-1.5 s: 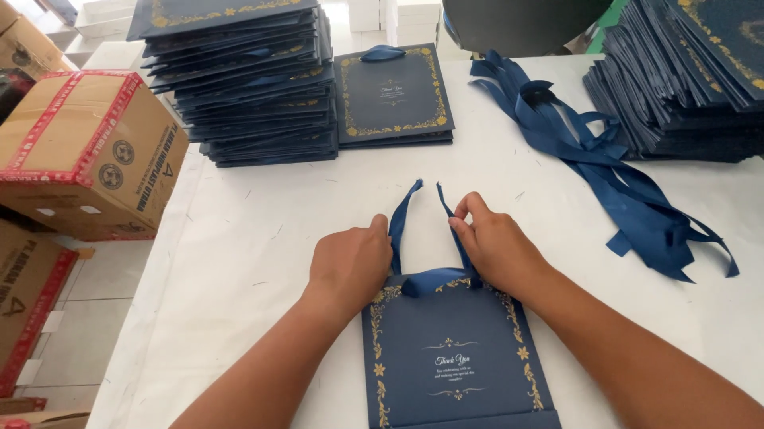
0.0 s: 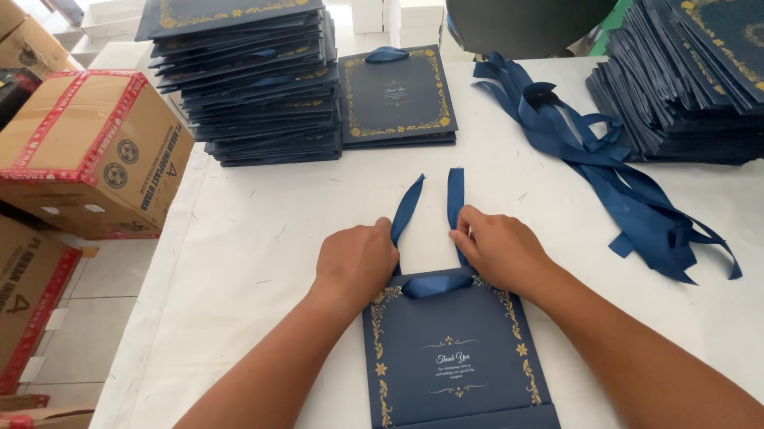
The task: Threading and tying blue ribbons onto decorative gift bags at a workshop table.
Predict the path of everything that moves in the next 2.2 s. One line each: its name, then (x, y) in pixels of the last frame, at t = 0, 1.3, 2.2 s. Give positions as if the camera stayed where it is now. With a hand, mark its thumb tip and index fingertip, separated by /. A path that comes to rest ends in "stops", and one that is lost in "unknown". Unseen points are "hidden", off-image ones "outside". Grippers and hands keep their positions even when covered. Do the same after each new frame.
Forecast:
left hand: (380, 246)/(373, 250) (382, 242)/(374, 247) (408, 200)/(384, 182)
right hand: (457, 231)/(468, 243) (454, 231)/(466, 247) (436, 204)/(450, 198)

